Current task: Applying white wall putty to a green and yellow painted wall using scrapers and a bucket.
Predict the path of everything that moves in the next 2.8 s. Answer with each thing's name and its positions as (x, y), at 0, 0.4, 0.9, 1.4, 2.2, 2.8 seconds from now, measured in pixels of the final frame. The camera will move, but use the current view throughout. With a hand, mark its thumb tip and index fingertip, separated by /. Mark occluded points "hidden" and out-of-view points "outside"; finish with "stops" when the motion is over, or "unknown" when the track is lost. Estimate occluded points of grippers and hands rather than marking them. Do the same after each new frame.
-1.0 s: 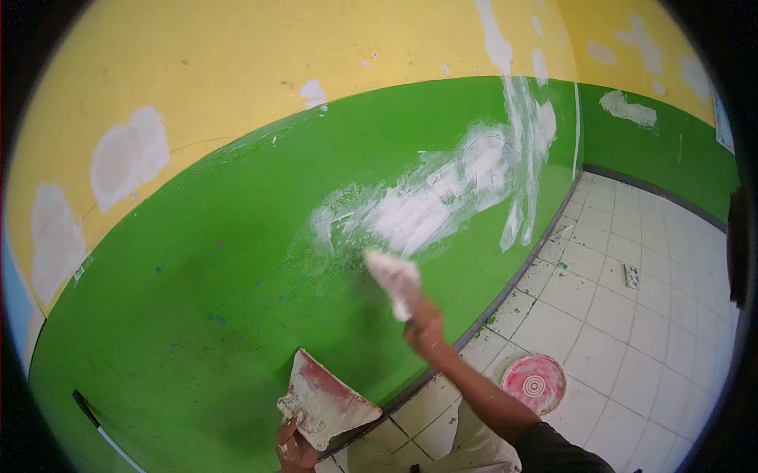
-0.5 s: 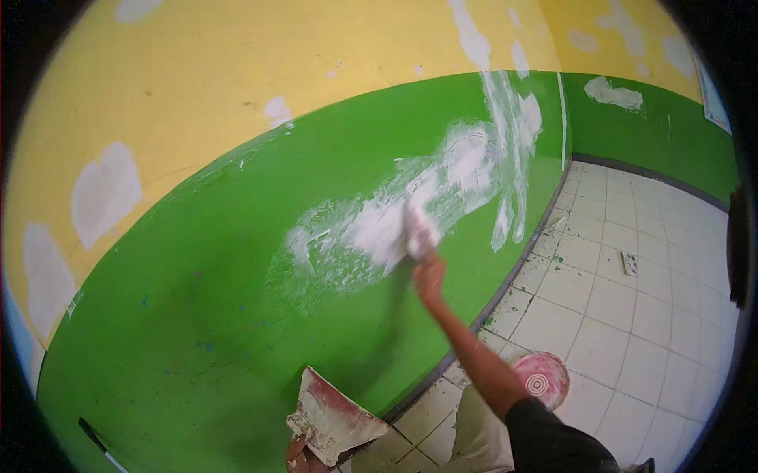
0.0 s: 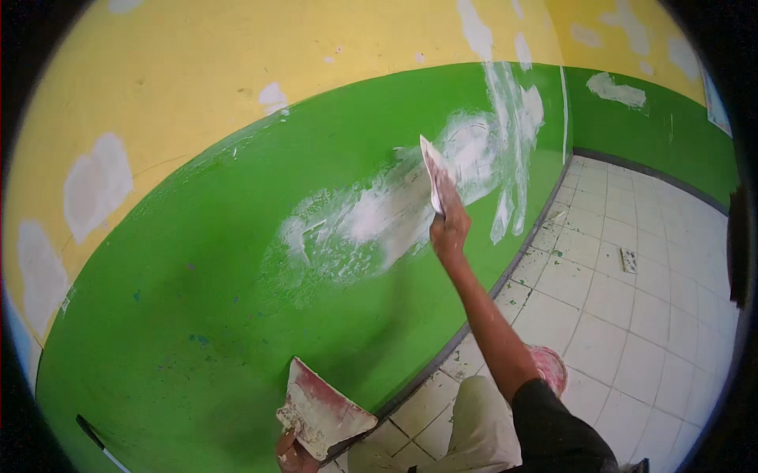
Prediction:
small putty scraper: (436, 180) (420, 274) (403, 236) (432, 190) (321, 261) (335, 288)
wide red putty-covered scraper: (320, 410) (328, 405) (332, 409) (323, 415) (296, 405) (292, 420)
left hand: (293, 429)/(296, 406) (299, 427)/(304, 404) (305, 428)/(311, 404) (297, 434)/(301, 412) (266, 424)/(273, 397) (264, 441)/(269, 410)
right hand: (441, 215)/(436, 188) (438, 286)/(419, 276) (407, 265)/(407, 244) (423, 226)/(426, 198) (337, 291)/(314, 276) (343, 313)/(323, 301)

